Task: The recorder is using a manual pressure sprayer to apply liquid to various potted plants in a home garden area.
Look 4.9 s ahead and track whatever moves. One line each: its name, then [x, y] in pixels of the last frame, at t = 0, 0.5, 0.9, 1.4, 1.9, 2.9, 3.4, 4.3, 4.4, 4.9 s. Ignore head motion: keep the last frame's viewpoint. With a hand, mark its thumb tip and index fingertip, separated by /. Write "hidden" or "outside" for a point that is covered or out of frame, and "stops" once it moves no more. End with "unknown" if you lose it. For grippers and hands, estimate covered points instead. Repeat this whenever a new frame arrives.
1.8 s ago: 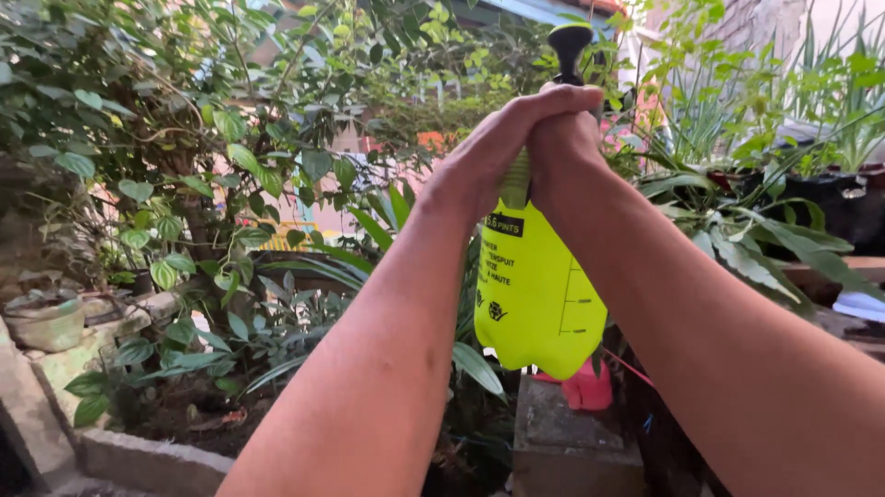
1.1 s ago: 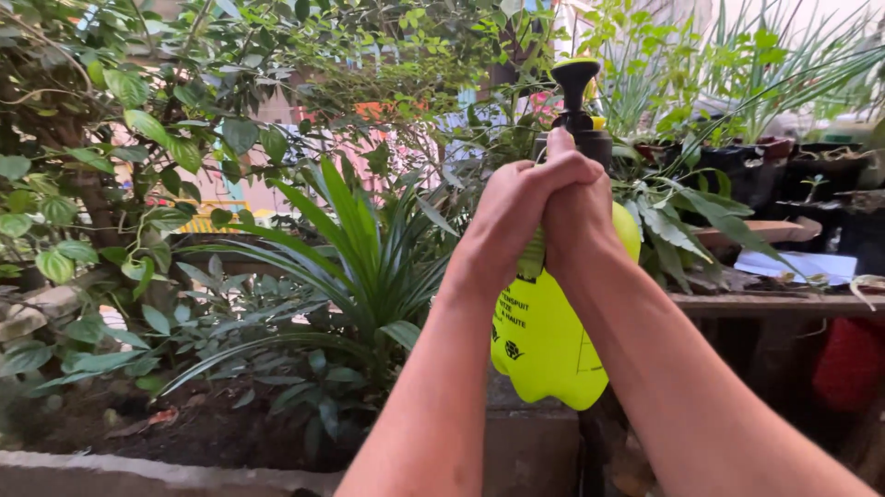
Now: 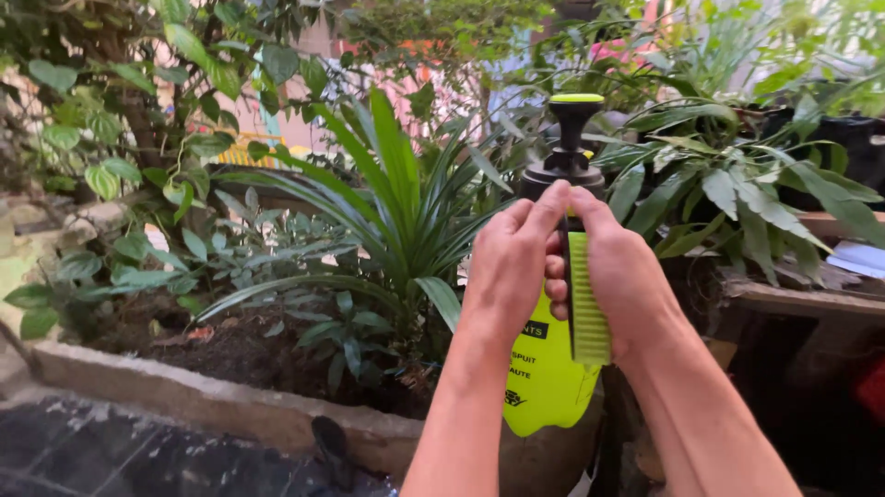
lime green pressure sprayer: [556, 290] [490, 304] [483, 269] [519, 308] [540, 328] [536, 338] [552, 309] [560, 327] [561, 332] [544, 360]
left hand: [558, 189]/[554, 237] [449, 200]/[470, 211] [439, 172]/[463, 177] [479, 227]/[494, 231] [501, 254]/[509, 241] [456, 288]/[457, 285] [468, 235]/[466, 228] [516, 228]/[539, 242] [515, 235]/[538, 246] [508, 264]/[531, 283]
right hand: [582, 192]/[557, 242] [510, 200]/[505, 252] [508, 165]/[504, 220] [532, 217]/[531, 262] [575, 260]/[562, 298] [568, 263]/[566, 311] [586, 227]/[587, 277] [593, 243]/[587, 293] [592, 251]/[586, 300] [568, 298]/[562, 342]

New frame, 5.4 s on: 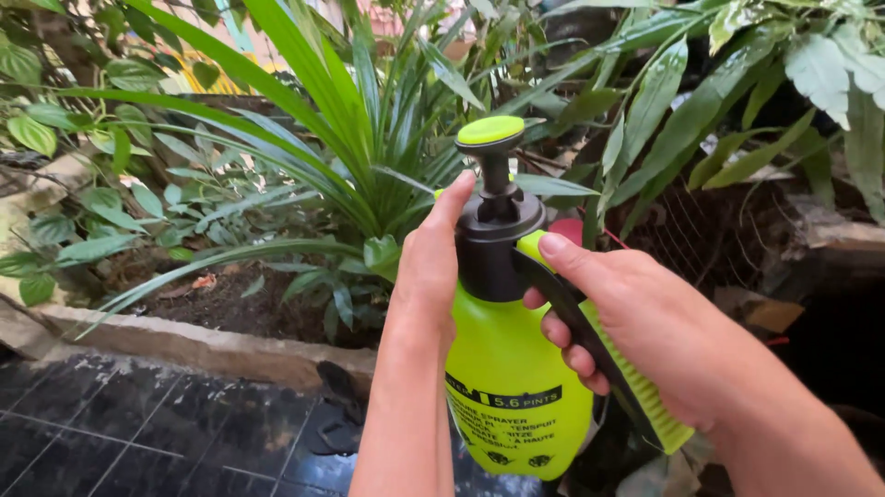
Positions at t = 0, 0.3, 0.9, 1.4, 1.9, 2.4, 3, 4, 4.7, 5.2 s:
lime green pressure sprayer: [512, 329] [518, 321] [501, 347] [451, 373] [524, 391] [427, 377] [325, 409] [98, 344] [59, 244] [46, 241]
left hand: [462, 178]/[499, 204] [454, 163]/[503, 186] [455, 194]/[506, 213] [424, 217]/[478, 249] [508, 208]/[567, 245] [401, 226]/[453, 256] [299, 235]/[361, 251] [131, 166]/[169, 221] [76, 112]/[134, 161] [83, 121]/[142, 152]
right hand: [551, 246]/[541, 306] [520, 254]/[545, 305] [501, 277]/[526, 326] [459, 305]/[477, 356] [539, 318]/[549, 377] [413, 328]/[442, 368] [275, 368]/[301, 394] [4, 258]/[1, 287] outside outside

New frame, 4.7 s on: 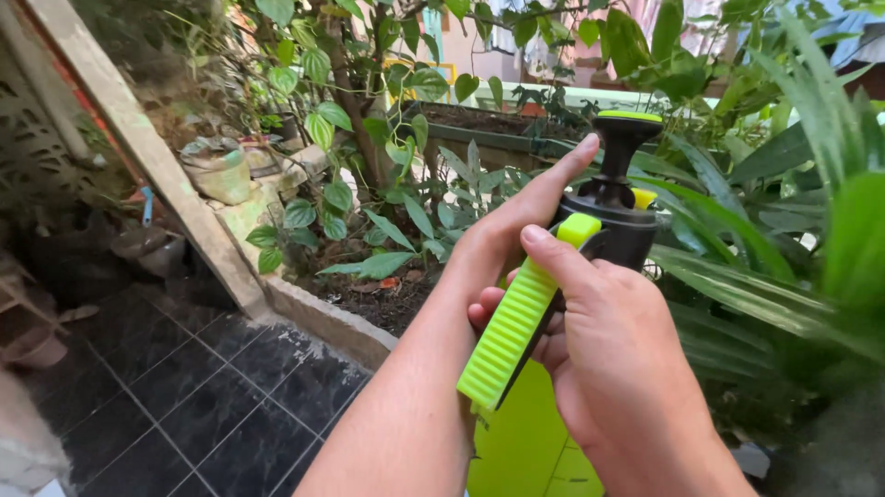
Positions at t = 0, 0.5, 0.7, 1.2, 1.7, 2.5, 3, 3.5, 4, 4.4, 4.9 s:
lime green pressure sprayer: [553, 338] [442, 289] [415, 267] [407, 200] [435, 159] [402, 119] [411, 116] [445, 110] [452, 96] [432, 85] [412, 78]
left hand: [590, 148]/[606, 218] [491, 145]/[508, 184] [461, 130]/[475, 177] [425, 100]/[439, 162] [451, 124]/[454, 137] [410, 98]/[419, 108] [415, 96]/[427, 105] [448, 90]/[459, 98] [459, 75]/[465, 87] [438, 61]/[453, 69] [415, 52]/[434, 60]
right hand: [547, 239]/[525, 257] [404, 196]/[397, 211] [376, 179]/[371, 194] [423, 137]/[414, 146] [432, 115]/[429, 125] [406, 91]/[407, 103] [418, 91]/[417, 103] [451, 85]/[450, 97] [454, 68]/[449, 80] [435, 53]/[433, 65] [417, 46]/[415, 57]

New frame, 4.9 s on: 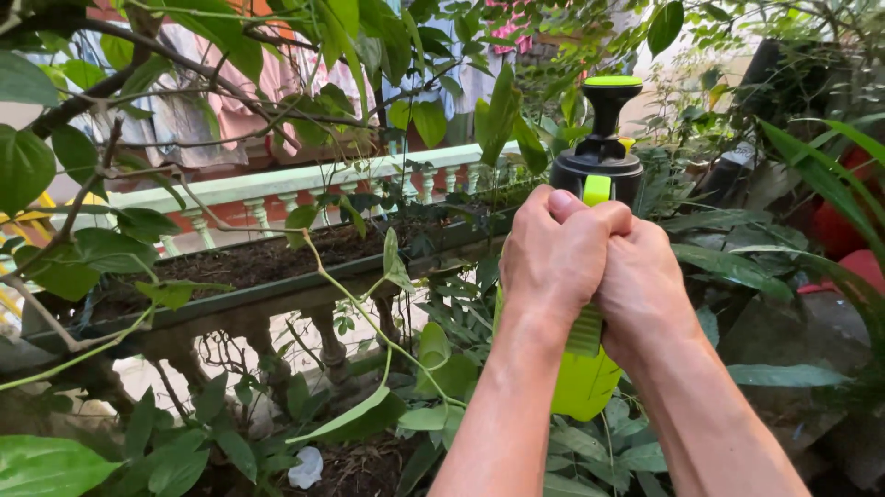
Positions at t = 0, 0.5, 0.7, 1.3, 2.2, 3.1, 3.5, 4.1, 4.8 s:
lime green pressure sprayer: [575, 269] [686, 237] [731, 245] [808, 269] [823, 284] [845, 273] [836, 277] [834, 259] [795, 240]
left hand: [621, 215]/[578, 213] [744, 196]/[683, 204] [789, 206]/[723, 209] [872, 229]/[794, 229] outside/[809, 248] outside/[828, 238] outside/[820, 244] outside/[821, 228] [863, 220]/[790, 212]
right hand: [569, 198]/[552, 222] [675, 175]/[651, 200] [720, 185]/[693, 205] [795, 209]/[764, 228] [805, 238]/[787, 255] [825, 232]/[806, 244] [818, 237]/[801, 242] [816, 222]/[798, 231] [783, 209]/[764, 212]

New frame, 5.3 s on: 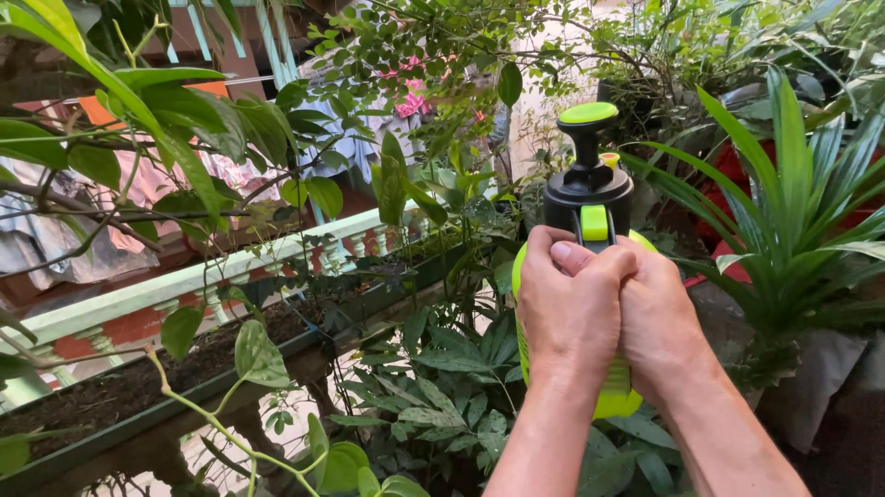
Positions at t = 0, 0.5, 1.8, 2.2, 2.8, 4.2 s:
lime green pressure sprayer: [589, 279] [583, 271] [557, 262] [552, 275] [551, 261] [549, 251]
left hand: [625, 251]/[581, 251] [614, 248]/[572, 240] [574, 240]/[544, 232] [567, 251]/[539, 242] [565, 245]/[536, 233] [565, 243]/[538, 229]
right hand: [567, 248]/[562, 255] [557, 245]/[549, 247] [527, 239]/[526, 242] [525, 249]/[523, 251] [521, 241]/[522, 241] [520, 240]/[524, 238]

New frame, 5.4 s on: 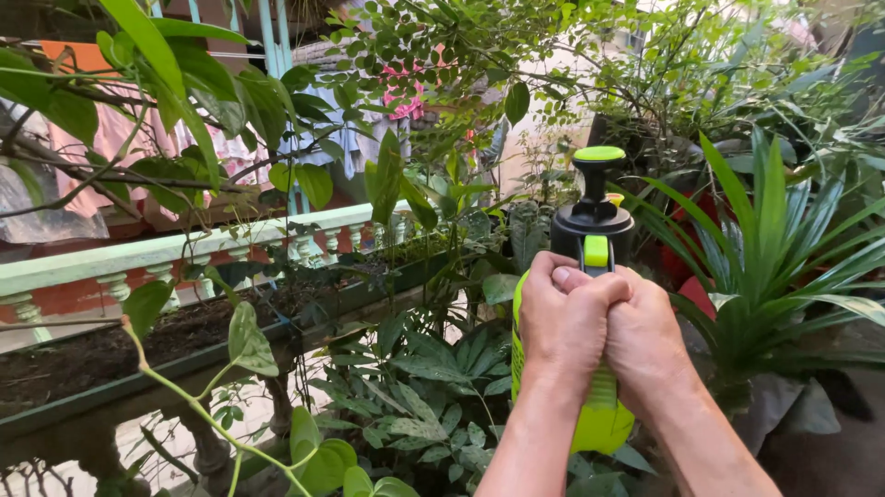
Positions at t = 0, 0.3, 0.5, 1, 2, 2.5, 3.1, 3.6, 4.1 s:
lime green pressure sprayer: [586, 312] [583, 308] [576, 329] [538, 394] [457, 457] [439, 460] [414, 464] [412, 440] [379, 454]
left hand: [617, 283]/[581, 275] [615, 286]/[576, 274] [610, 303]/[569, 290] [578, 357]/[531, 342] [501, 455]/[454, 398] [465, 469]/[433, 415] [436, 444]/[409, 408] [432, 420]/[409, 388] [416, 421]/[382, 397]
right hand: [570, 274]/[566, 281] [564, 274]/[557, 279] [559, 289]/[554, 299] [520, 341]/[516, 363] [412, 431]/[417, 435] [394, 459]/[398, 450] [370, 444]/[375, 444] [372, 422]/[377, 422] [349, 435]/[348, 439]

